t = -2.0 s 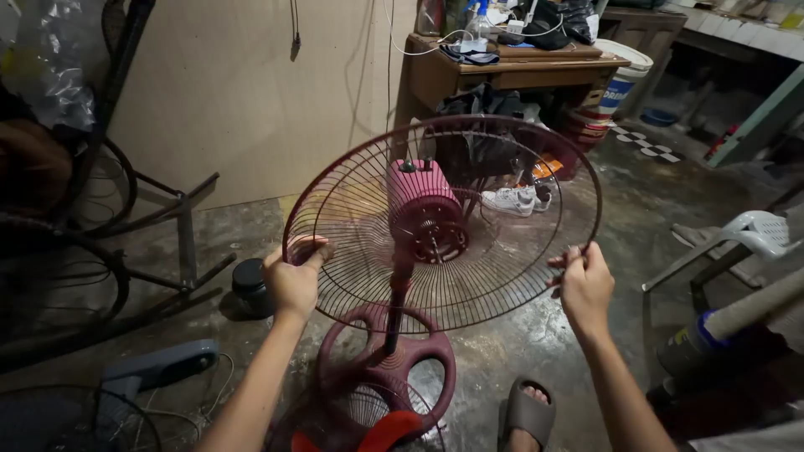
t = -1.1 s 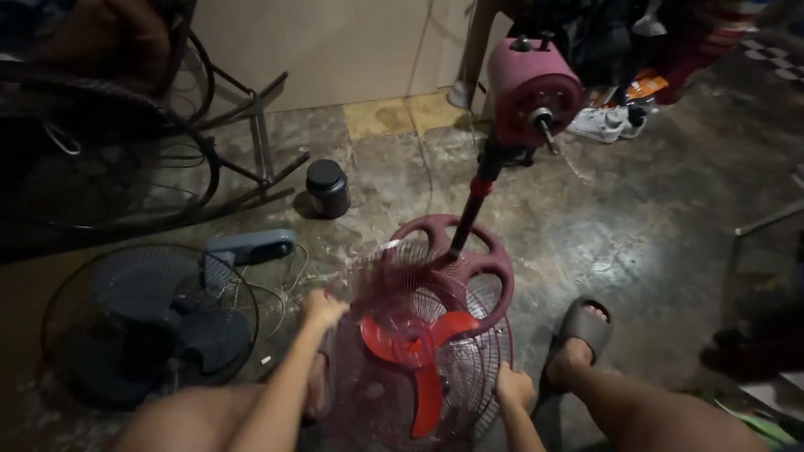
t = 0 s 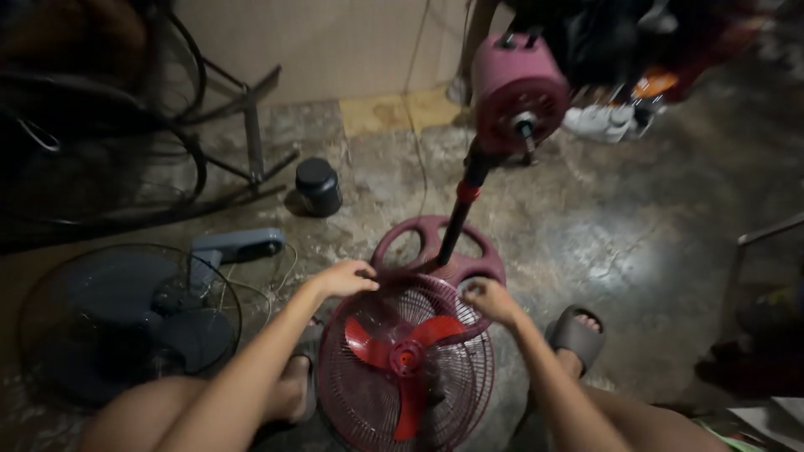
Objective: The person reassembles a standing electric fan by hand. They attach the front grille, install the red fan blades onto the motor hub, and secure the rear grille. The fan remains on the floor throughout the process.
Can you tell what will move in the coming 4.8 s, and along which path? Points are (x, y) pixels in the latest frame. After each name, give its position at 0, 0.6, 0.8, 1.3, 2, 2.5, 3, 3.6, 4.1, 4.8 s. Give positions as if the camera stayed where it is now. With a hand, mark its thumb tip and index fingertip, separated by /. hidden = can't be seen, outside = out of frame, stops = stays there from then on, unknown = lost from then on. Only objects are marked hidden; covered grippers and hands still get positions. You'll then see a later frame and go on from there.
maroon wire rear fan grille: (406, 358) (406, 358) (406, 358) (406, 358) (406, 358) (406, 358) (406, 358) (406, 358) (406, 358) (412, 328)
black plastic lock nut: hidden hidden hidden hidden (429, 422) (429, 422) (429, 422) (429, 422) (434, 402) (437, 392)
left hand: (378, 285)/(377, 276) (414, 303)/(415, 293) (394, 267)/(406, 263) (311, 216)/(372, 209) (322, 218)/(382, 214) (329, 220)/(384, 215) (333, 227)/(382, 218) (357, 249)/(392, 245) (343, 344)/(321, 326) (338, 341)/(321, 347)
right hand: (464, 296)/(464, 292) (462, 293)/(457, 303) (486, 257)/(447, 281) (562, 236)/(489, 223) (564, 241)/(485, 228) (554, 242)/(477, 234) (540, 241)/(472, 246) (529, 246)/(472, 256) (434, 383)/(450, 376) (434, 382)/(428, 385)

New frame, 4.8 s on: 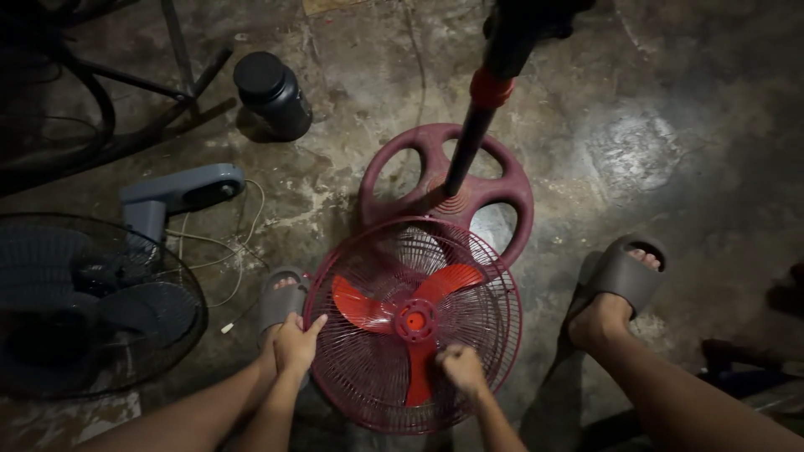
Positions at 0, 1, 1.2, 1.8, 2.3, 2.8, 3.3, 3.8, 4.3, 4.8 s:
maroon wire rear fan grille: (415, 324) (423, 345) (428, 341) outside outside outside outside hidden hidden hidden
black plastic lock nut: (450, 355) (565, 310) (607, 293) hidden hidden hidden hidden hidden hidden hidden
left hand: (323, 319)/(303, 327) (322, 296)/(285, 291) (314, 290)/(279, 292) (349, 83)/(340, 21) outside outside outside outside outside outside
right hand: (446, 354)/(439, 356) (547, 298)/(552, 303) (577, 280)/(583, 279) outside outside outside outside outside outside outside

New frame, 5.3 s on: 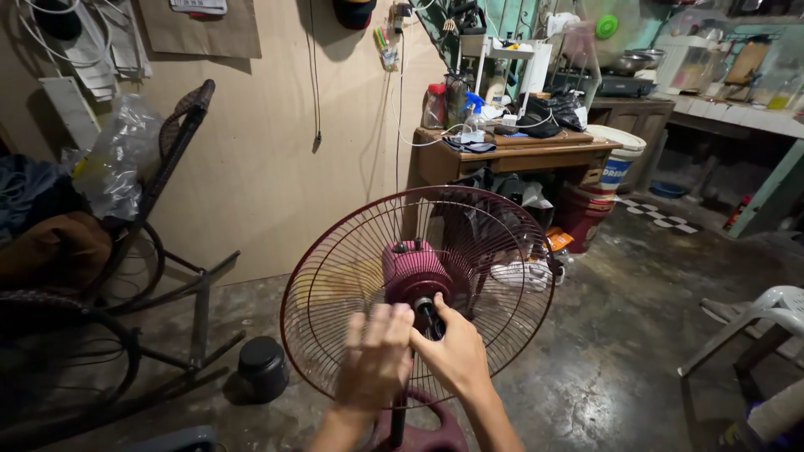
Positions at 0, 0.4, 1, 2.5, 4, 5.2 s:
black plastic lock nut: (431, 320) (439, 323) (491, 352) (433, 314) (438, 313) (437, 319)
left hand: (406, 337)/(407, 304) (422, 335)/(430, 291) (423, 336)/(429, 296) (421, 328)/(435, 289) (423, 331)/(432, 290) (426, 343)/(431, 280)
right hand: (407, 328)/(443, 292) (435, 337)/(442, 299) (503, 332)/(483, 338) (424, 330)/(443, 304) (425, 319)/(446, 314) (423, 317)/(446, 322)

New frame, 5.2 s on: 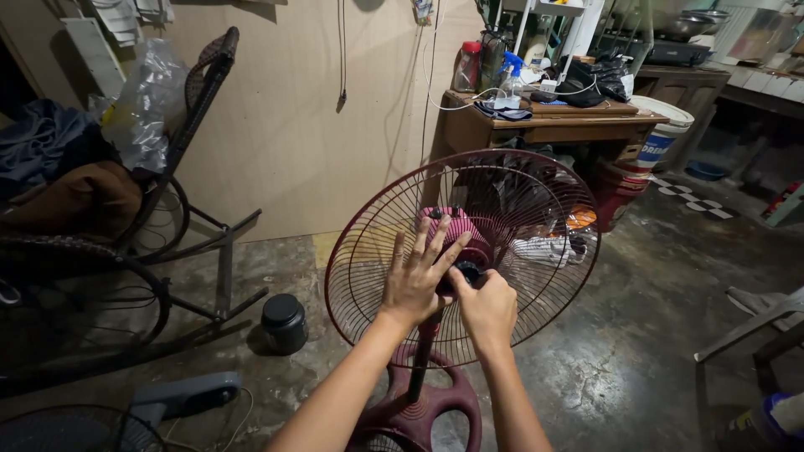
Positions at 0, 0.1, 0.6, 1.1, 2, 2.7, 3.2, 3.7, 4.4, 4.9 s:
maroon wire rear fan grille: (462, 259) (463, 258) (462, 259) (460, 262) (456, 256) (444, 260) (432, 244) stops
black plastic lock nut: (467, 274) (468, 273) (467, 271) (461, 275) (465, 268) (449, 277) (453, 264) (450, 272) stops
left hand: (452, 296)/(467, 235) (450, 300)/(467, 235) (453, 296)/(466, 234) (452, 300)/(466, 236) (450, 291)/(466, 233) (438, 276)/(456, 233) (443, 288)/(457, 231) (441, 281)/(457, 232) (444, 293)/(455, 234) (442, 295)/(454, 233)
right hand: (454, 270)/(474, 278) (456, 264)/(479, 284) (449, 272)/(478, 279) (470, 260)/(473, 287) (450, 266)/(483, 261) (433, 283)/(464, 265) (442, 269)/(465, 269) (434, 284)/(465, 264) (438, 280)/(469, 272) (465, 263)/(474, 272)

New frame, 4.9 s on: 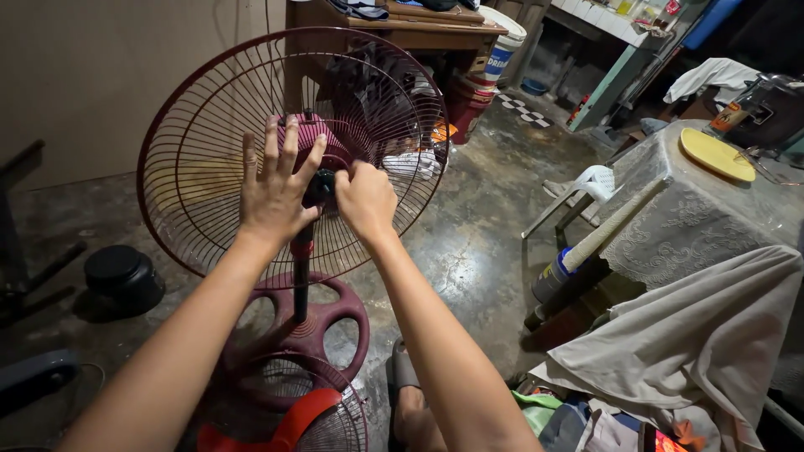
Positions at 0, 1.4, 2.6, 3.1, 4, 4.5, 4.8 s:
maroon wire rear fan grille: (295, 157) (310, 161) (317, 169) (321, 167) (334, 155) stops
black plastic lock nut: (323, 183) (334, 175) (329, 189) (333, 187) (342, 186) stops
left hand: (317, 211)/(320, 139) (322, 210)/(329, 138) (321, 213)/(333, 141) (324, 214)/(332, 141) (284, 279)/(298, 241) (279, 296)/(283, 293) (277, 294)/(283, 290)
right hand: (336, 173)/(348, 182) (320, 178)/(350, 185) (347, 182)/(336, 172) (347, 171)/(344, 202) (316, 282)/(330, 256) (299, 282)/(308, 281) (299, 297)/(316, 277)

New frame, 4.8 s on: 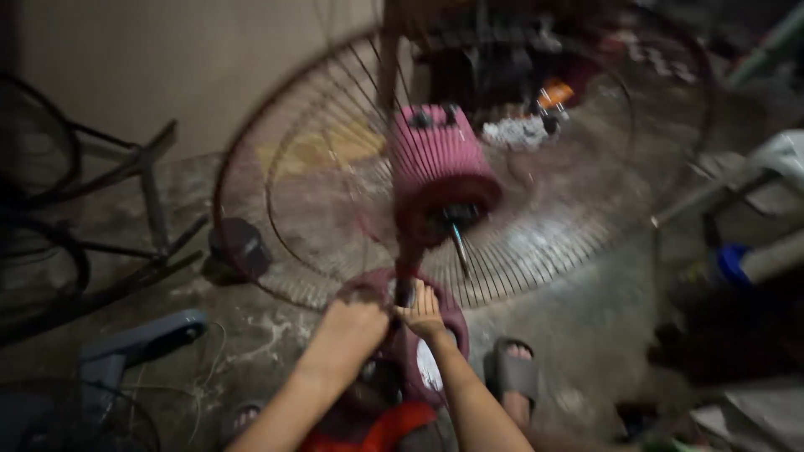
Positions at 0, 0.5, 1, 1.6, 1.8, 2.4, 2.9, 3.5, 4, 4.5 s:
red three-blade fan propeller: (381, 433) (381, 433) (392, 420) (385, 366) (382, 345) (457, 332) (491, 332) (499, 338) (537, 311) (533, 291)
left hand: (374, 325)/(381, 320) (313, 375)/(333, 330) (319, 370)/(334, 335) (351, 350)/(360, 307) (366, 296)/(370, 275) (380, 419)/(431, 330) outside/(478, 373) outside/(451, 411) outside/(519, 385) (496, 407)/(496, 307)
right hand: (394, 302)/(413, 281) (583, 443)/(604, 447) outside outside/(620, 425) (485, 449)/(519, 379) (443, 392)/(461, 347) (485, 396)/(545, 344) (492, 396)/(560, 353) (555, 366)/(546, 307) (559, 359)/(569, 299)

